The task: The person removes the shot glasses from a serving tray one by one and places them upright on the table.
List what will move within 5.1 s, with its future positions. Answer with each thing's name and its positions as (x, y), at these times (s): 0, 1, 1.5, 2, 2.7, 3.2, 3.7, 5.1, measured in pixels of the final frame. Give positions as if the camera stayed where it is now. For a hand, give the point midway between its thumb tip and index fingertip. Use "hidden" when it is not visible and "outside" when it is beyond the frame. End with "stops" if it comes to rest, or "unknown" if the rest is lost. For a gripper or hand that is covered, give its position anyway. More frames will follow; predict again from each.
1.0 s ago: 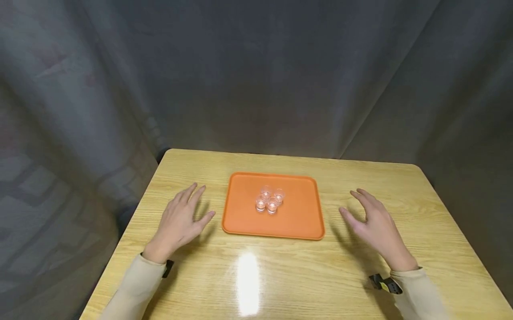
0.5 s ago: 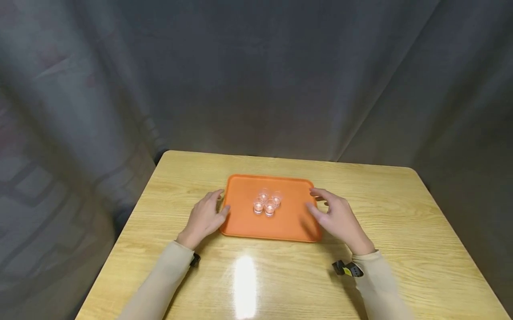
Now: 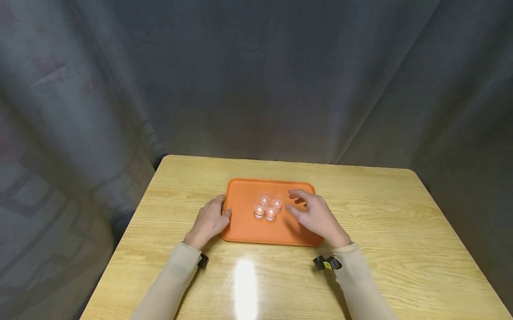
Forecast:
clear shot glass: (277, 204) (277, 202) (280, 203) (284, 203) (306, 205) (327, 205) (343, 207) (373, 215)
right hand: (290, 201) (280, 202) (282, 204) (287, 203) (310, 204) (335, 203) (352, 205) (384, 214)

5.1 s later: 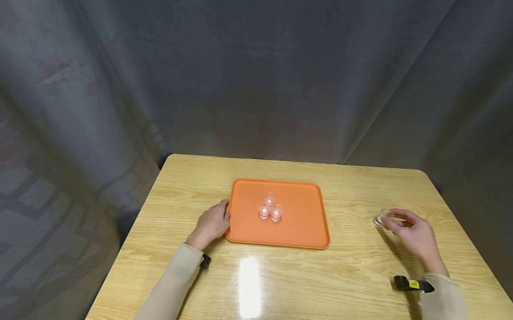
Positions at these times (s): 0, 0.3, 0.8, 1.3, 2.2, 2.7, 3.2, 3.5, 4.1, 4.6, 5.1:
right hand: (392, 217) (393, 217) (392, 218) (394, 217) (386, 205) (359, 203) (327, 203) (310, 206) (284, 211) (278, 214) (278, 214)

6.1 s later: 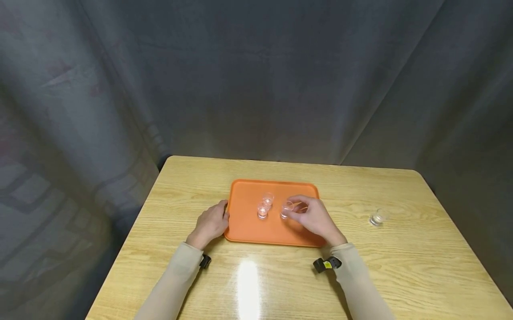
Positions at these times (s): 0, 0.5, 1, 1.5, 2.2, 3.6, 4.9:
clear shot glass: (286, 211) (297, 210) (307, 210) (323, 210) (346, 215) (352, 217) hidden
right hand: (288, 209) (299, 209) (312, 208) (328, 206) (354, 211) (360, 214) (333, 208)

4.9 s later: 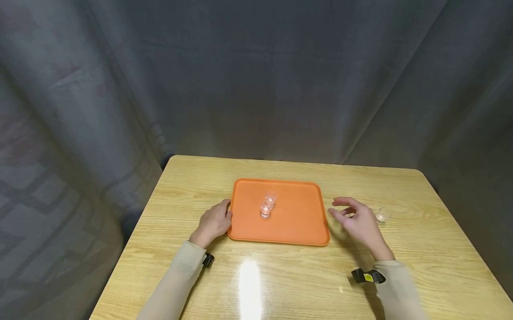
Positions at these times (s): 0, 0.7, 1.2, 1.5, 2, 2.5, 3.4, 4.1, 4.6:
clear shot glass: (265, 210) (265, 210) (265, 210) (265, 209) (265, 210) (265, 210) (267, 210) (286, 211) (307, 213)
right hand: (336, 206) (292, 206) (268, 206) (264, 208) (264, 209) (264, 209) (268, 208) (289, 208) (313, 210)

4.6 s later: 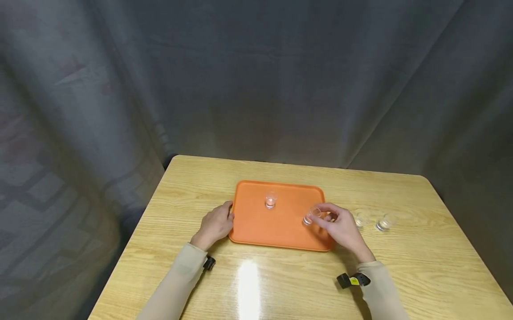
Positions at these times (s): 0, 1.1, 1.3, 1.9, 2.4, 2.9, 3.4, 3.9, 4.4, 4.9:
clear shot glass: (309, 217) (336, 215) (339, 215) (350, 216) stops
right hand: (315, 214) (345, 212) (349, 211) (360, 212) (360, 212) (359, 211) (359, 211) (361, 209) (344, 204) (317, 201)

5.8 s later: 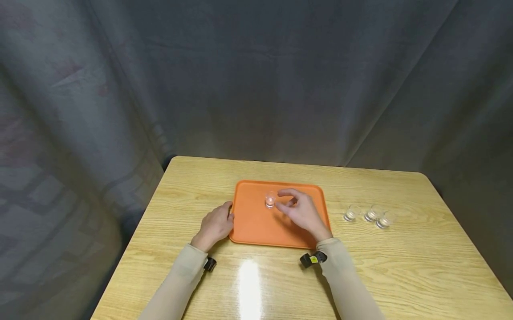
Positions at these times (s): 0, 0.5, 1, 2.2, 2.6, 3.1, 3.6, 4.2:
clear shot glass: (270, 201) (270, 201) (270, 201) (271, 200) (278, 204) (292, 208) (303, 211) (318, 213)
right hand: (278, 200) (272, 198) (270, 196) (271, 199) (278, 200) (294, 204) (305, 207) (322, 210)

